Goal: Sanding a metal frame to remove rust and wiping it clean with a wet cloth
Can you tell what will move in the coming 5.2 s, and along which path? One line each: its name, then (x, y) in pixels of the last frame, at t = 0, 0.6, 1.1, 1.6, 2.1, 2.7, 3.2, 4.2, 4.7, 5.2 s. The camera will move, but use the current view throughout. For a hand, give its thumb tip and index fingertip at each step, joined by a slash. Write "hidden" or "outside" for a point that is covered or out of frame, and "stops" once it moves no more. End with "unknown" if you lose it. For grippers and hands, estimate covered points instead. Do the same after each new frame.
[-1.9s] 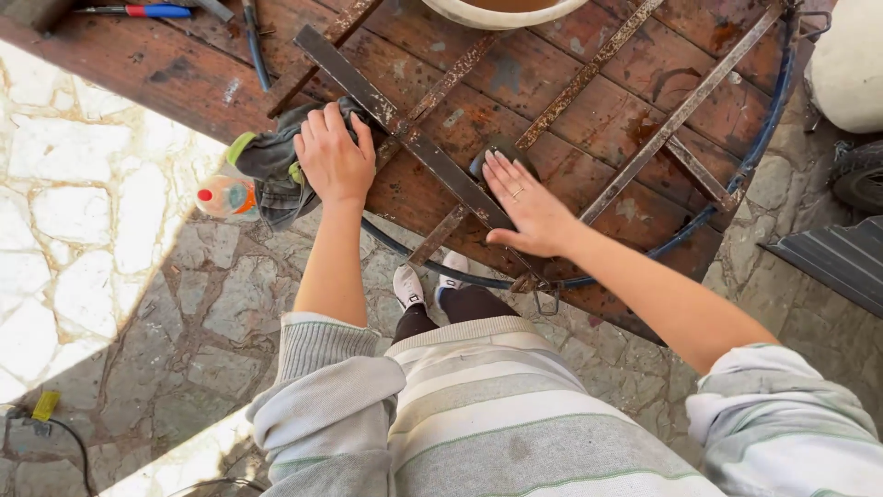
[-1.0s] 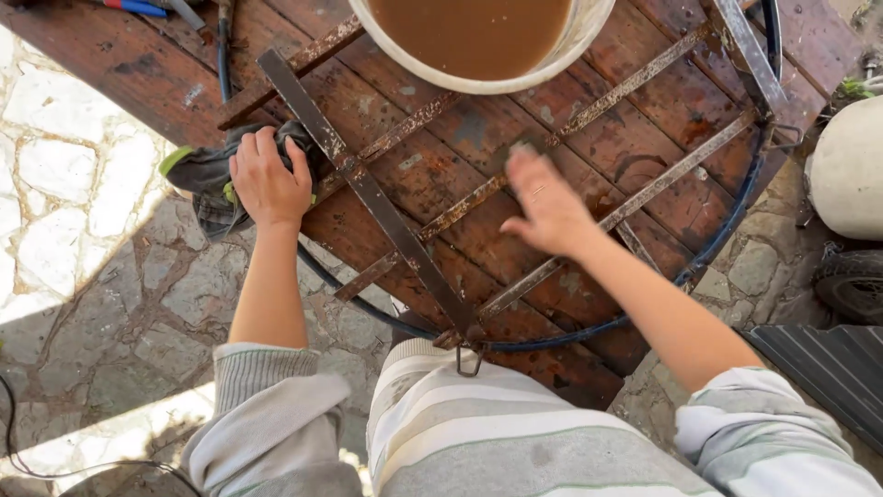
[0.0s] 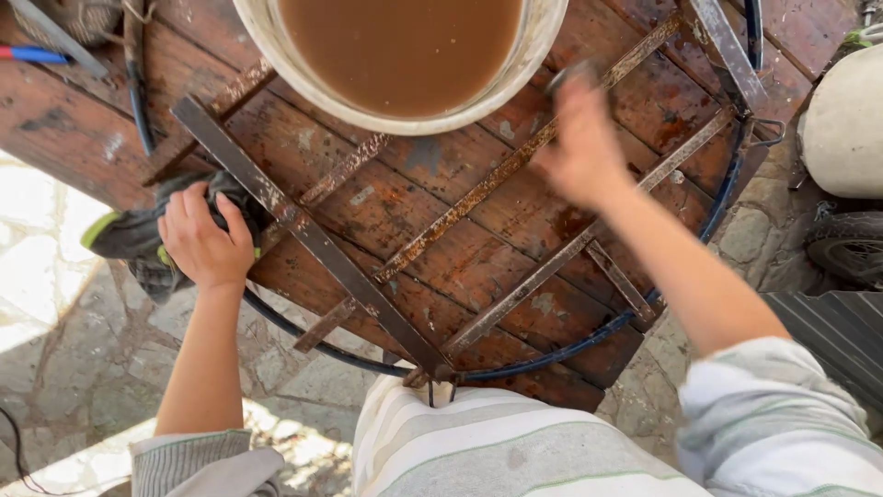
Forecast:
dark sandpaper piece: (574, 84) (636, 29) (626, 54) (636, 45) (547, 120) (671, 28) (613, 41) (461, 204) (513, 160) (410, 243)
right hand: (540, 151)/(567, 80) (570, 109)/(609, 33) (577, 130)/(606, 58) (574, 122)/(615, 46) (528, 198)/(538, 115) (596, 83)/(648, 28) (553, 100)/(598, 47) (429, 278)/(451, 199) (449, 222)/(482, 159) (386, 321)/(402, 230)

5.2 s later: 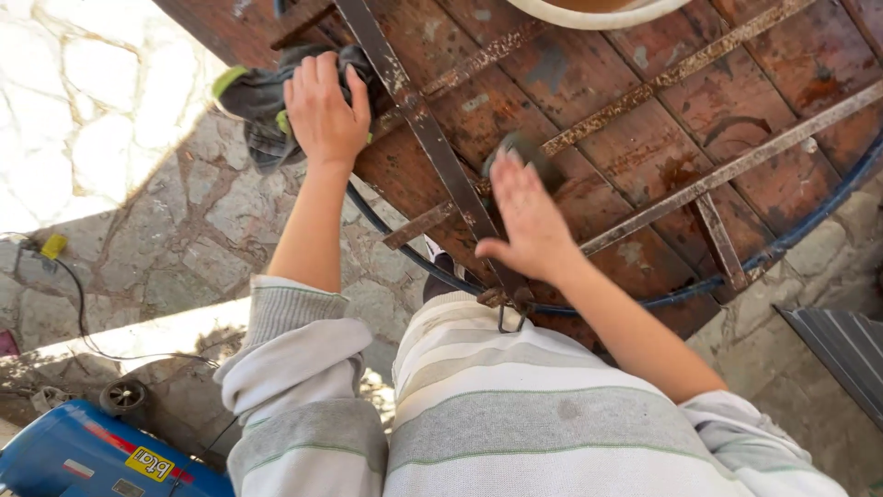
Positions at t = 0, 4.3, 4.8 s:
right hand: (485, 238)/(510, 152) (488, 261)/(499, 167) (484, 260)/(493, 170)

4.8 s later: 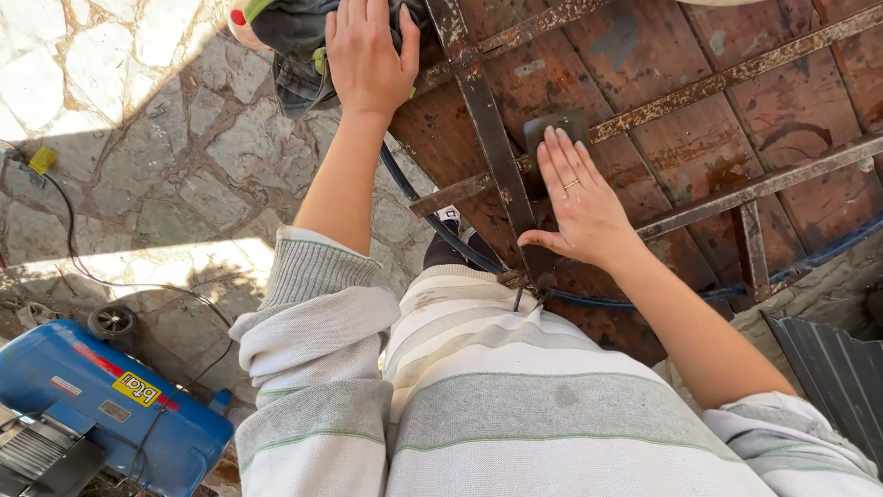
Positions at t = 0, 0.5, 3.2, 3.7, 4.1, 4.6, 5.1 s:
dark sandpaper piece: (556, 138) (549, 147) (548, 158) (551, 153) (573, 144) (570, 147) (576, 142)
right hand: (516, 242)/(540, 147) (505, 248)/(531, 157) (523, 215)/(525, 151) (526, 213)/(530, 147) (536, 204)/(541, 145) (540, 206)/(541, 148) (540, 200)/(559, 142)

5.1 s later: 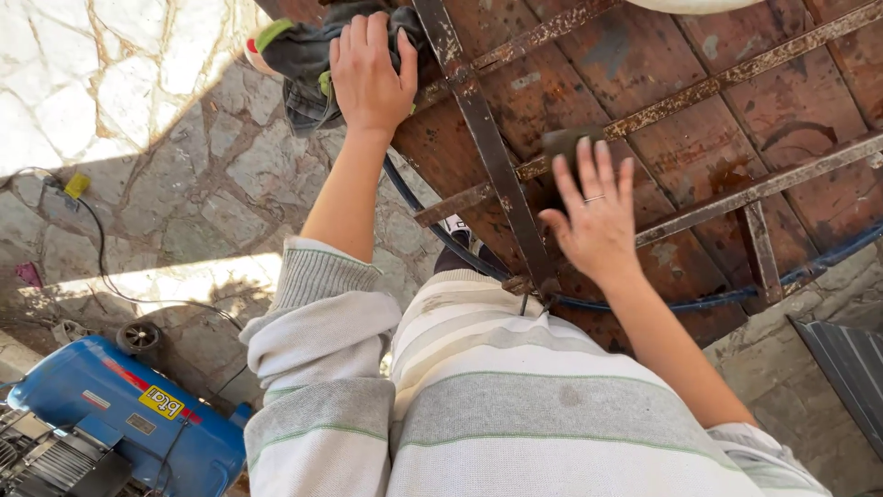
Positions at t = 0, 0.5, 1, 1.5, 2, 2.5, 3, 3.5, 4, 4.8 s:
dark sandpaper piece: (574, 153) (542, 163) (599, 116) (633, 146) (637, 106) (700, 104) (730, 75) (684, 105) (823, 45) outside
right hand: (541, 211)/(558, 154) (526, 212)/(538, 157) (554, 193)/(582, 132) (579, 192)/(611, 135) (589, 149)/(637, 97) (600, 156)/(675, 93) (629, 106)/(703, 56) (579, 149)/(659, 88) (714, 71)/(794, 30) (795, 58)/(874, 5)

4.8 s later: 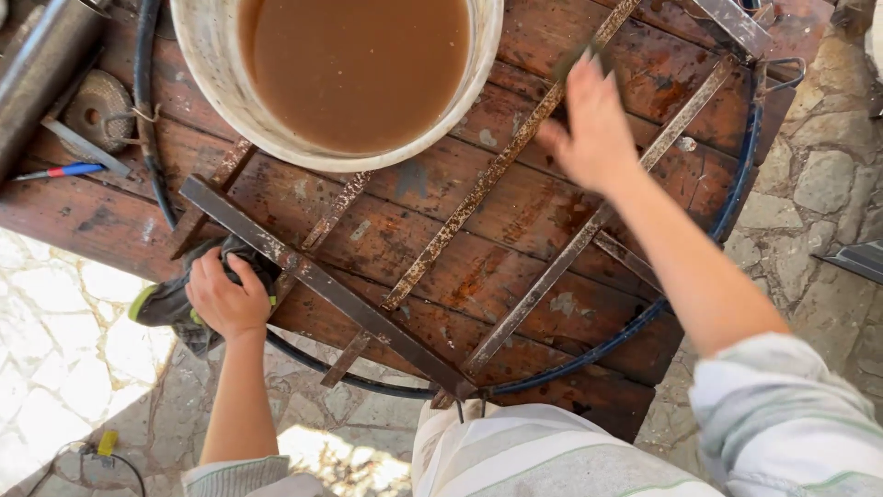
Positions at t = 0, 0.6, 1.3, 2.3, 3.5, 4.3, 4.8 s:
dark sandpaper piece: (586, 73) (536, 130) (612, 19) (544, 85) (510, 156) (443, 248) (425, 230)
right hand: (520, 137)/(560, 72) (506, 192)/(513, 118) (568, 96)/(588, 38) (512, 171)/(522, 101) (470, 225)/(489, 163) (445, 300)/(435, 238) (398, 312)/(417, 233)

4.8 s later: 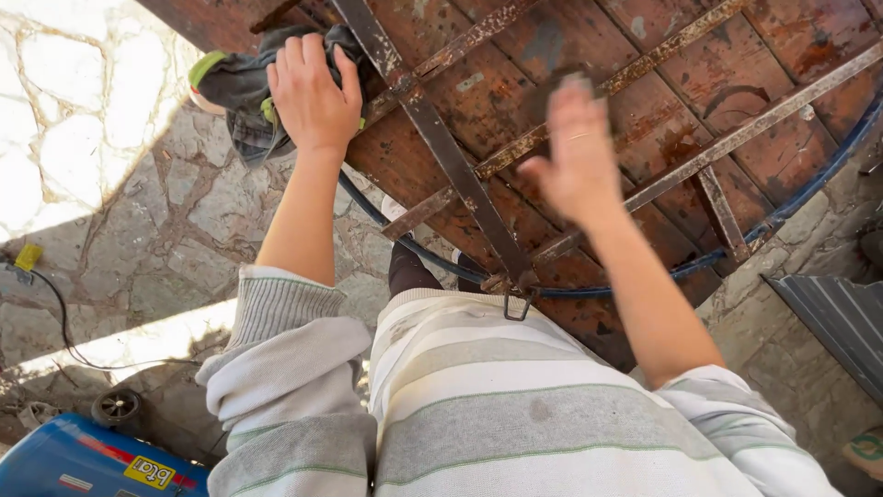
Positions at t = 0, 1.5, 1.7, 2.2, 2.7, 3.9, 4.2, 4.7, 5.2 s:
dark sandpaper piece: (568, 99) (562, 116) (615, 65) (602, 86) (672, 23) (668, 46) (731, 15) outside hidden
right hand: (506, 179)/(545, 104) (537, 167)/(573, 101) (560, 121)/(605, 57) (575, 144)/(616, 64) (602, 81)/(658, 13) (635, 85)/(690, 17) (691, 50)/outside (676, 30)/outside unknown

